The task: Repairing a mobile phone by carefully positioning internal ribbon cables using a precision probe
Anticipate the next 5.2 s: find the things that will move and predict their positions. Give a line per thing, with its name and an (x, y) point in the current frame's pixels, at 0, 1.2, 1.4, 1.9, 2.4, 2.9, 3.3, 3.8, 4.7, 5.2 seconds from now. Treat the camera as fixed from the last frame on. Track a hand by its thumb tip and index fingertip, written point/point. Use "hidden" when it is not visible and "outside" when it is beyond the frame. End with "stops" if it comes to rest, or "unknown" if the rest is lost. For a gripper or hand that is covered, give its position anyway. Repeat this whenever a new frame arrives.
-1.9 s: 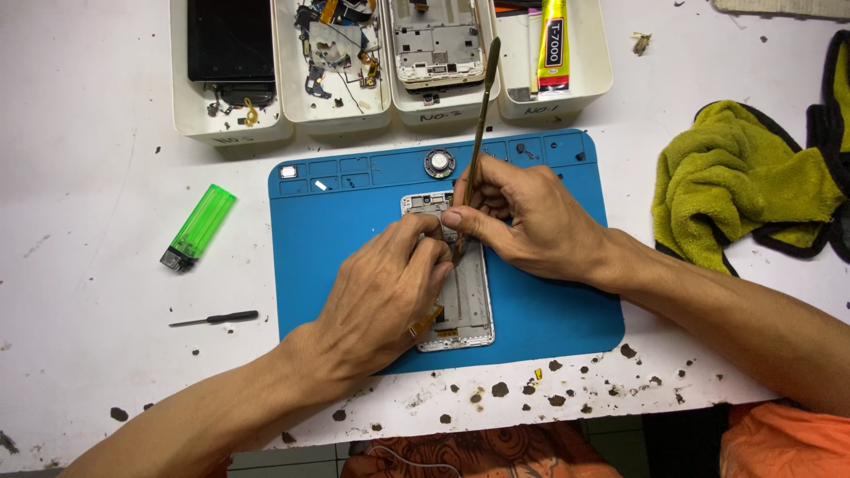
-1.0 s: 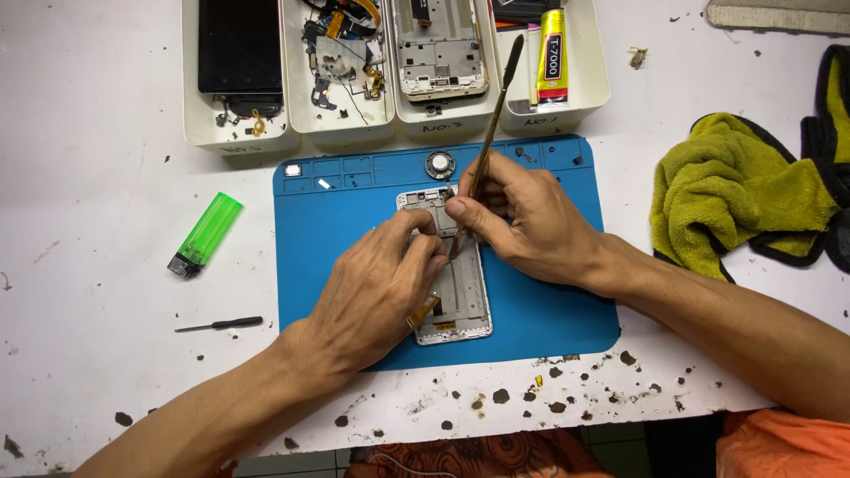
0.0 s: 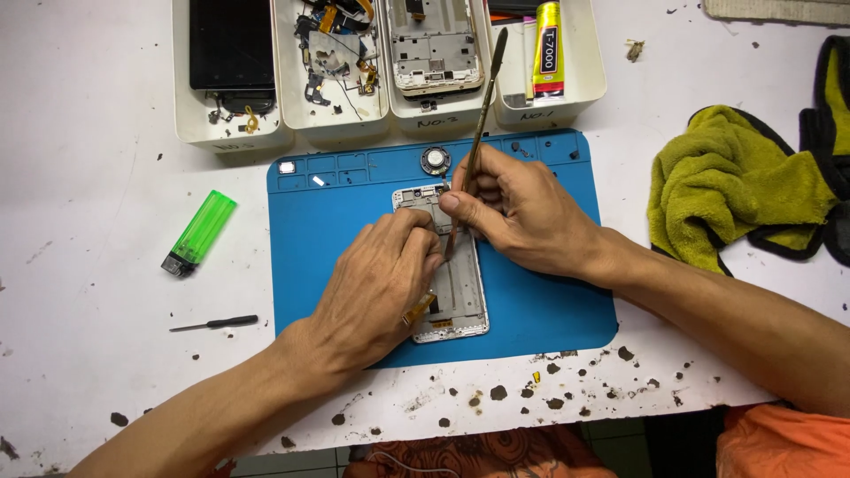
orange ribbon cable: (420, 307) (420, 307) (419, 309) (422, 311) (422, 313) (426, 315) (430, 317) (441, 328) (440, 331) (444, 324)
left hand: (432, 253)/(428, 256) (430, 257)/(428, 257) (432, 257)/(428, 257) (428, 260)/(425, 262) (431, 264)/(426, 264) (432, 264)/(427, 264) (433, 262)/(426, 264) (436, 270)/(426, 270) (437, 277)/(430, 272) (447, 288)/(442, 258)
right hand: (443, 200)/(454, 200) (439, 213)/(448, 204) (441, 210)/(448, 203) (441, 210)/(453, 202) (440, 217)/(451, 206) (444, 209)/(453, 203) (440, 219)/(451, 208) (440, 211)/(452, 205) (441, 210)/(456, 205) (445, 201)/(459, 198)

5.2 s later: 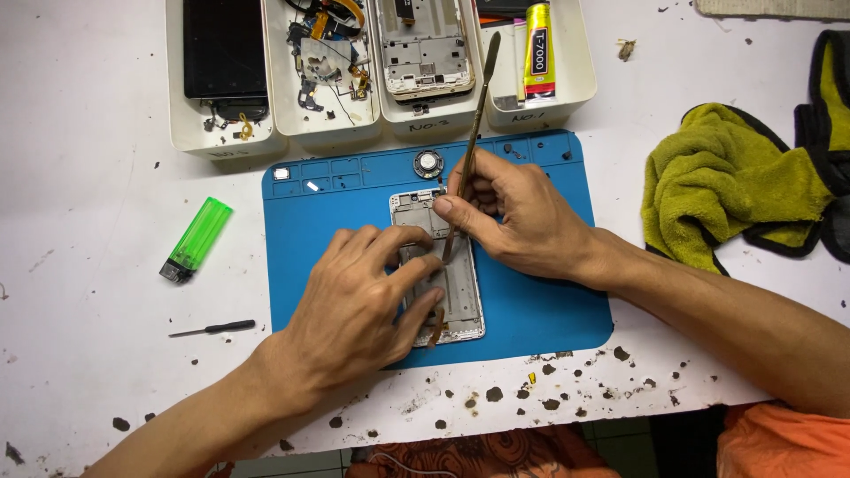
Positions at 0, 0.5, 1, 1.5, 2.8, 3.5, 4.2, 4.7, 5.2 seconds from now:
long metal pry tool: (471, 146) (471, 149) (470, 147) (468, 151) (426, 209) (460, 160) (481, 152) (465, 149) (460, 153)
orange ribbon cable: (437, 327) (431, 304) (446, 320) (447, 312) (454, 307) (446, 317) stops
left hand: (441, 291)/(435, 261) (429, 269)/(422, 271) (438, 282)/(424, 278) (439, 273)/(429, 271) (446, 275)/(436, 258) (443, 270)/(438, 265) (441, 271)/(434, 279) stops
right hand: (436, 205)/(450, 202) (436, 208)/(450, 204) (436, 210)/(446, 205) (438, 215)/(447, 210) (452, 269)/(459, 273) (434, 221)/(444, 221) (439, 217)/(451, 207) (436, 215)/(443, 210) (435, 217)/(449, 217)

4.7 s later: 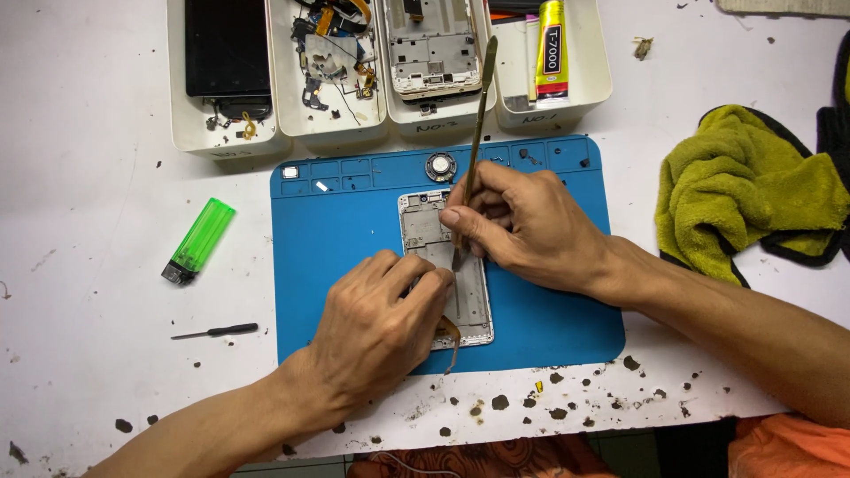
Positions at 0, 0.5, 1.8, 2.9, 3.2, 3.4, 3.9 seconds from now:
right hand: (443, 220)/(450, 214) (442, 222)/(456, 221) (443, 227)/(455, 223) (443, 229)/(457, 225) (443, 231)/(462, 227) (443, 230)/(462, 229) (449, 215)/(456, 223)

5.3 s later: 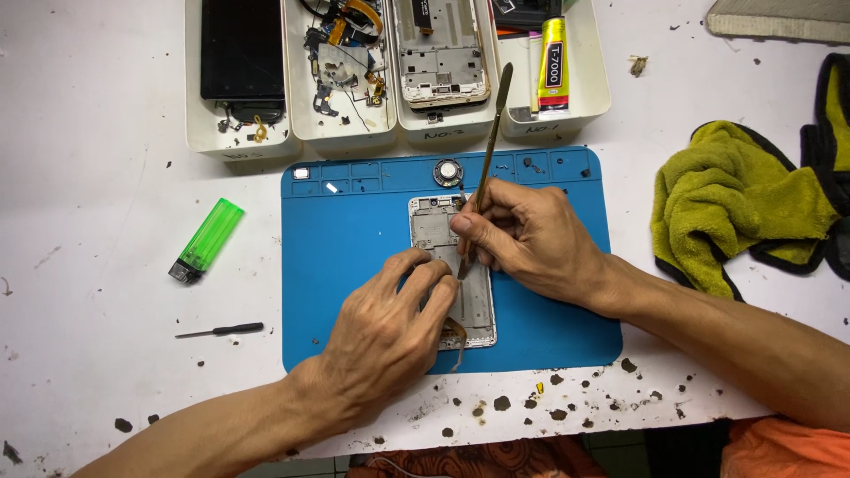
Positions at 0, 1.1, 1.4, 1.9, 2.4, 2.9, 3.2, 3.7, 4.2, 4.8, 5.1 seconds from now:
left hand: (438, 283)/(448, 280) (440, 284)/(445, 286) (441, 291)/(453, 279) (442, 287)/(449, 288) (444, 292)/(449, 290) (446, 298)/(452, 291) (447, 299)/(453, 290) (449, 301)/(455, 289) (445, 301)/(454, 286) (430, 292)/(444, 292) (439, 302)/(449, 287)

